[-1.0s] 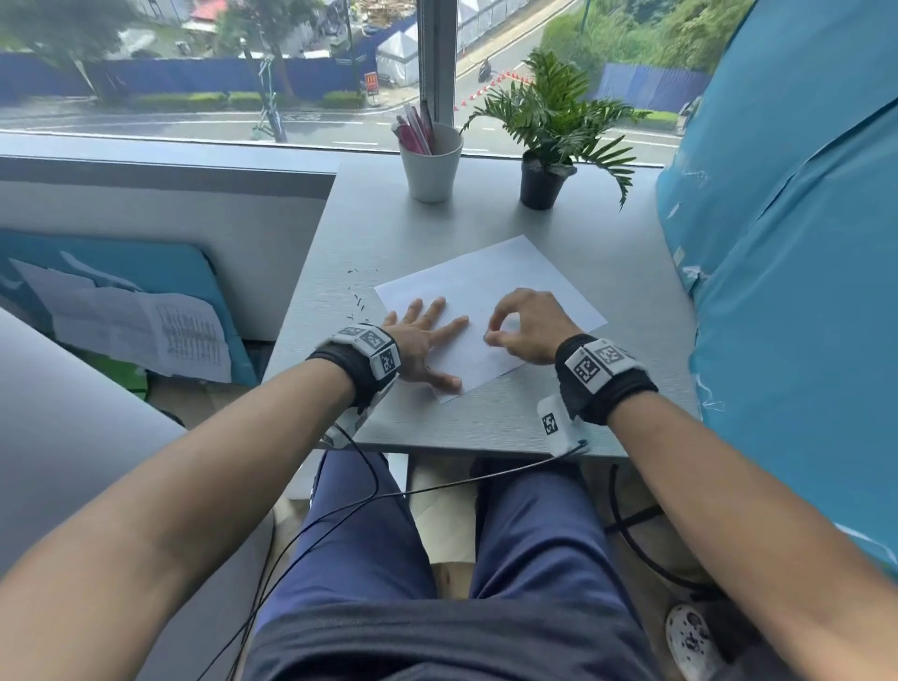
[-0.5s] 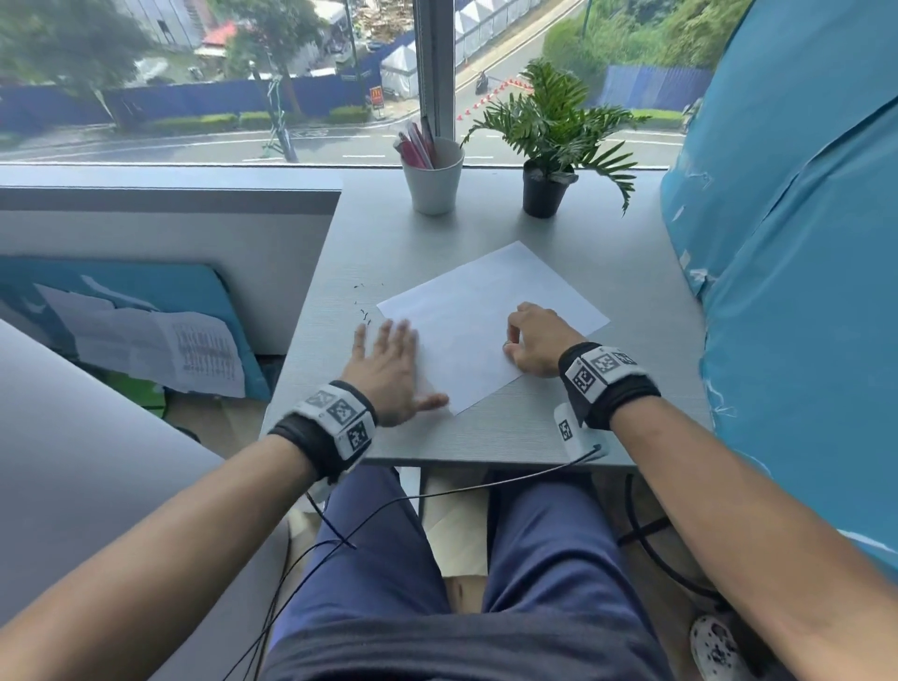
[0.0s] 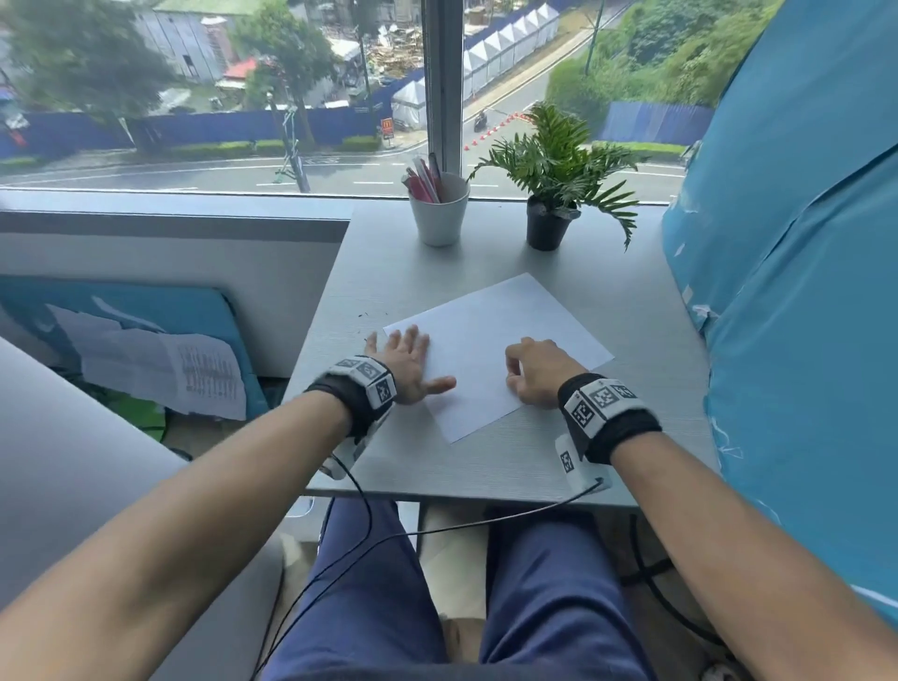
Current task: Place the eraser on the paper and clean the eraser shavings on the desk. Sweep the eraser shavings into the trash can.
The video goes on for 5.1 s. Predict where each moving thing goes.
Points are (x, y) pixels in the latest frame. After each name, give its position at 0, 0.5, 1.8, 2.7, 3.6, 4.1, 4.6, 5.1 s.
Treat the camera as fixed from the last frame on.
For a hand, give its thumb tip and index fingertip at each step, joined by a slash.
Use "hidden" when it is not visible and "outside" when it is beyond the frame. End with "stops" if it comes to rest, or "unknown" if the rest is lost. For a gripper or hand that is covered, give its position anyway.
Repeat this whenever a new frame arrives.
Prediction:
white sheet of paper: (494, 351) (496, 354) (588, 366) (626, 374) stops
small gray eraser: hidden hidden (628, 385) (617, 401) stops
left hand: (454, 381)/(426, 332) (460, 355)/(432, 309) (425, 423)/(421, 363) (414, 456)/(424, 386) (402, 338)/(401, 301) (360, 336)/(362, 303) unknown
right hand: (511, 374)/(515, 375) (516, 376)/(518, 377) (598, 398)/(599, 395) (634, 499)/(641, 465) (624, 529)/(623, 486) (617, 499)/(626, 478) unknown

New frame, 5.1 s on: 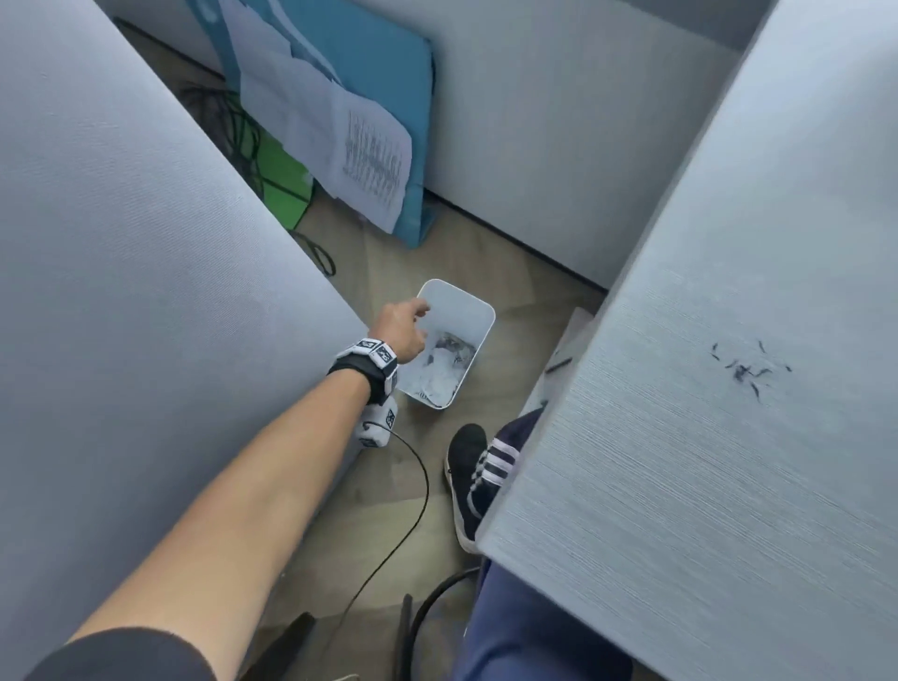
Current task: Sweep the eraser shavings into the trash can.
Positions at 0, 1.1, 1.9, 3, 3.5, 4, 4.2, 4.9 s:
small white trash can: (446, 344) hidden (504, 366) (499, 370) (482, 389) (485, 321) (476, 343) (456, 368)

